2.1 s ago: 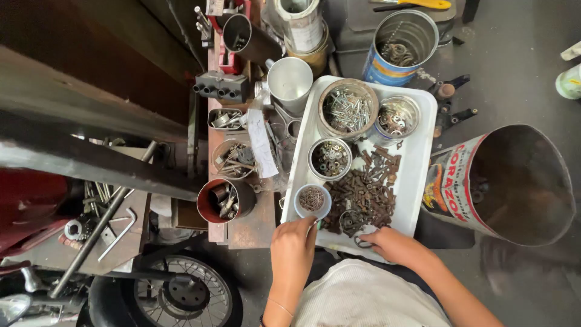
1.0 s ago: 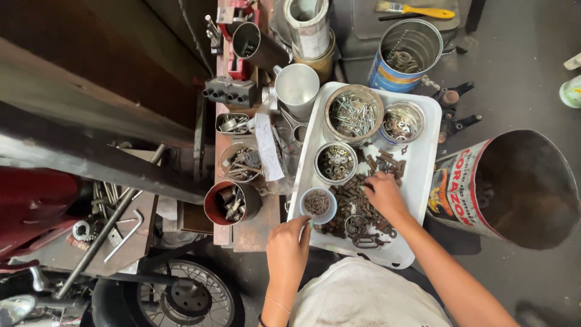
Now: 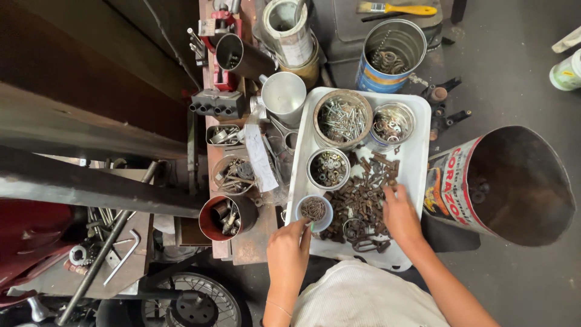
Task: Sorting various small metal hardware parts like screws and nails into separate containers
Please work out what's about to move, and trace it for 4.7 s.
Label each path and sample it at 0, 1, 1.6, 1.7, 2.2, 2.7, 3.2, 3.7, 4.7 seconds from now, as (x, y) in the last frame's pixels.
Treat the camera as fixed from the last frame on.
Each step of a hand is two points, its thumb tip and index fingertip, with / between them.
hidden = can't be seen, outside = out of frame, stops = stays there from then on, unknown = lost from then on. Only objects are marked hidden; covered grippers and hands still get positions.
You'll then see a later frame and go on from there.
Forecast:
silver washer: hidden (370, 189) (395, 132) (391, 141) stops
left hand: (309, 229)/(309, 223) (317, 226)/(317, 218) (312, 223)/(313, 216) (311, 221)/(311, 215) (318, 213)/(318, 206) (307, 211)/(307, 207) (315, 219)/(315, 213) (319, 217)/(323, 209) (319, 217)/(321, 210)
right hand: (386, 202)/(383, 187) (382, 202)/(367, 192) (393, 133)/(393, 117) (389, 151)/(388, 139) (362, 205)/(360, 197) (376, 189)/(376, 182) (357, 181)/(353, 179) (364, 173)/(362, 163) (382, 175)/(382, 166)

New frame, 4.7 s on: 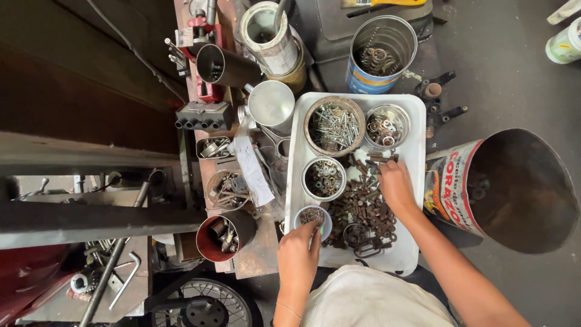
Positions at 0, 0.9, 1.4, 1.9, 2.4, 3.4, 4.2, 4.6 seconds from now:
rusty bolt: hidden hidden hidden hidden (384, 176) (376, 207) (364, 218) (366, 223)
left hand: (318, 232)/(319, 224) (316, 232)/(317, 224) (317, 234)/(317, 224) (311, 235)/(310, 228) (318, 238)/(319, 228) (373, 232)/(369, 214) (358, 228)/(358, 211) (361, 232)/(360, 220)
right hand: (380, 176)/(380, 167) (388, 195)/(363, 186) (375, 196)/(373, 191) (378, 178)/(379, 173) (378, 175)/(382, 180) (386, 209)/(376, 203) (377, 222)/(373, 209) (379, 224)/(378, 216)

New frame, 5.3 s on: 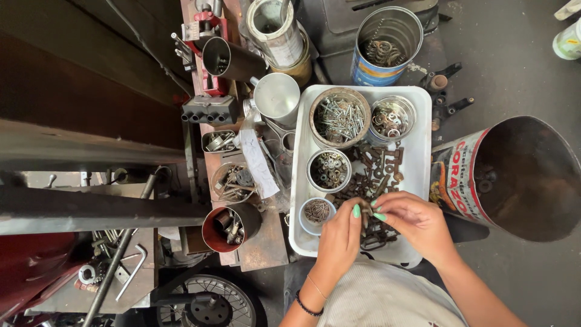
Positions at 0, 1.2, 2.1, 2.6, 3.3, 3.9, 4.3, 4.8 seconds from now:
rusty bolt: (367, 210) (358, 210) (262, 224) (276, 244) (285, 240) (296, 223) (322, 217) (292, 216)
rusty washer: (366, 211) (354, 210) (262, 222) (275, 242) (283, 238) (294, 221) (324, 217) (337, 203)
left hand: (356, 211)/(365, 204) (345, 204)/(353, 221) (251, 224)/(268, 238) (264, 244)/(285, 245) (276, 239)/(290, 238) (286, 228)/(299, 218) (314, 218)/(317, 217) (304, 208)/(304, 206)
right hand: (383, 217)/(379, 213) (367, 221)/(367, 206) (336, 224)/(346, 230) (332, 216)/(338, 223) (334, 223)/(339, 230) (329, 184)/(330, 170) (328, 226)/(321, 206) (343, 210)/(339, 195)

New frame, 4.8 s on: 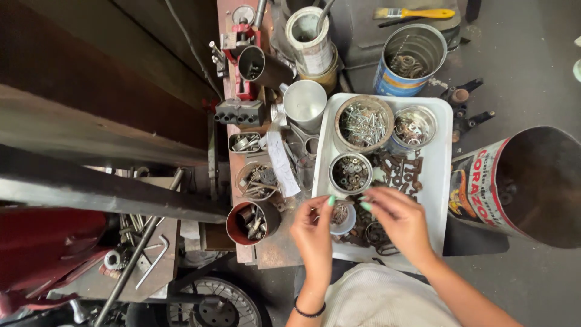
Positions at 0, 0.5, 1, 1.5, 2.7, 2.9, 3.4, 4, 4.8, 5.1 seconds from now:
rusty bolt: (320, 208) (330, 204) (365, 210) (336, 205) hidden hidden hidden hidden hidden hidden
left hand: (331, 201)/(331, 200) (341, 200)/(340, 193) (359, 212)/(351, 201) (335, 207)/(335, 195) (335, 220)/(337, 209) (315, 227)/(316, 220) (327, 235)/(326, 227) (331, 237)/(330, 230) (322, 242)/(321, 235) (322, 241)/(322, 233)
right hand: (368, 206)/(365, 191) (397, 174)/(388, 154) (372, 219)/(363, 206) (394, 167)/(391, 155) (395, 199)/(392, 191) (390, 203)/(390, 195) (369, 244)/(355, 239) (361, 234)/(359, 232) (363, 243)/(351, 241) (358, 245)/(356, 245)

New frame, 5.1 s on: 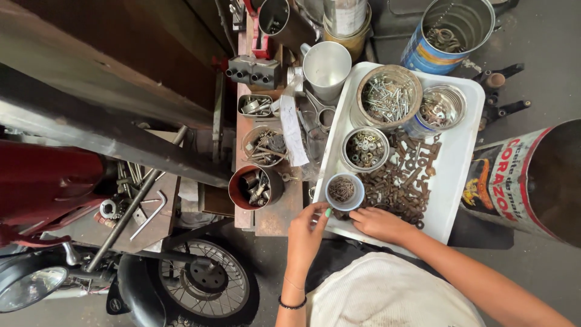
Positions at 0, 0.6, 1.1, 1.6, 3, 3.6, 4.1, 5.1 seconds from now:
large metal ring: (383, 216) (383, 216) (383, 216) (383, 216) (395, 211) (285, 223) (287, 213) (287, 213)
oval metal loop: (397, 229) (397, 229) (397, 229) (397, 229) (397, 229) (397, 229) (406, 229) (273, 224)
left hand: (329, 213)/(329, 205) (333, 206)/(332, 200) (337, 198)/(338, 192) (343, 207)/(342, 201) (354, 217)/(354, 205) (279, 229)/(281, 222) (306, 224)/(303, 211) (282, 227)/(279, 222)
right hand: (360, 224)/(357, 224) (381, 173)/(374, 166) (385, 188)/(379, 184) (384, 215)/(382, 212) (401, 209)/(386, 193) (400, 207)/(385, 196) (404, 223)/(403, 223) (376, 220)/(375, 218)

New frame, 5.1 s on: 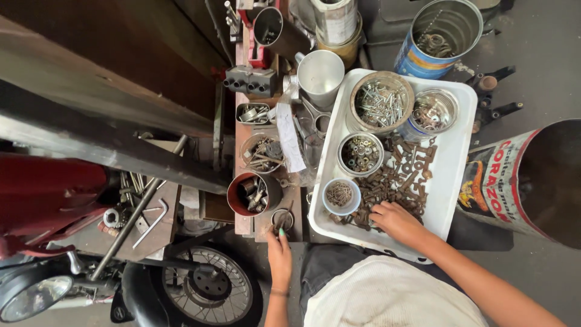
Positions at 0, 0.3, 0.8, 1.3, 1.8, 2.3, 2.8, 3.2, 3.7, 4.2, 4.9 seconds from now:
oval metal loop: (271, 231) (271, 225) (276, 220) stops
left hand: (281, 233)/(278, 229) (286, 232)/(271, 218) (298, 227)/(295, 214) (313, 234)/(318, 223) (314, 229)/(301, 209) (319, 229)/(312, 212) (321, 233)/(318, 216) (323, 233)/(323, 217) (320, 229)/(321, 213) (326, 228)/(328, 213) (334, 229)/(338, 215)
right hand: (374, 224)/(373, 222) (393, 203)/(384, 194) (395, 215)/(392, 198) (395, 186)/(400, 172) (386, 225)/(379, 217) (413, 213)/(407, 208) (426, 180)/(417, 168) (385, 196)/(383, 180) (401, 186)/(395, 179) (402, 200)/(390, 189) (395, 205)/(392, 202)

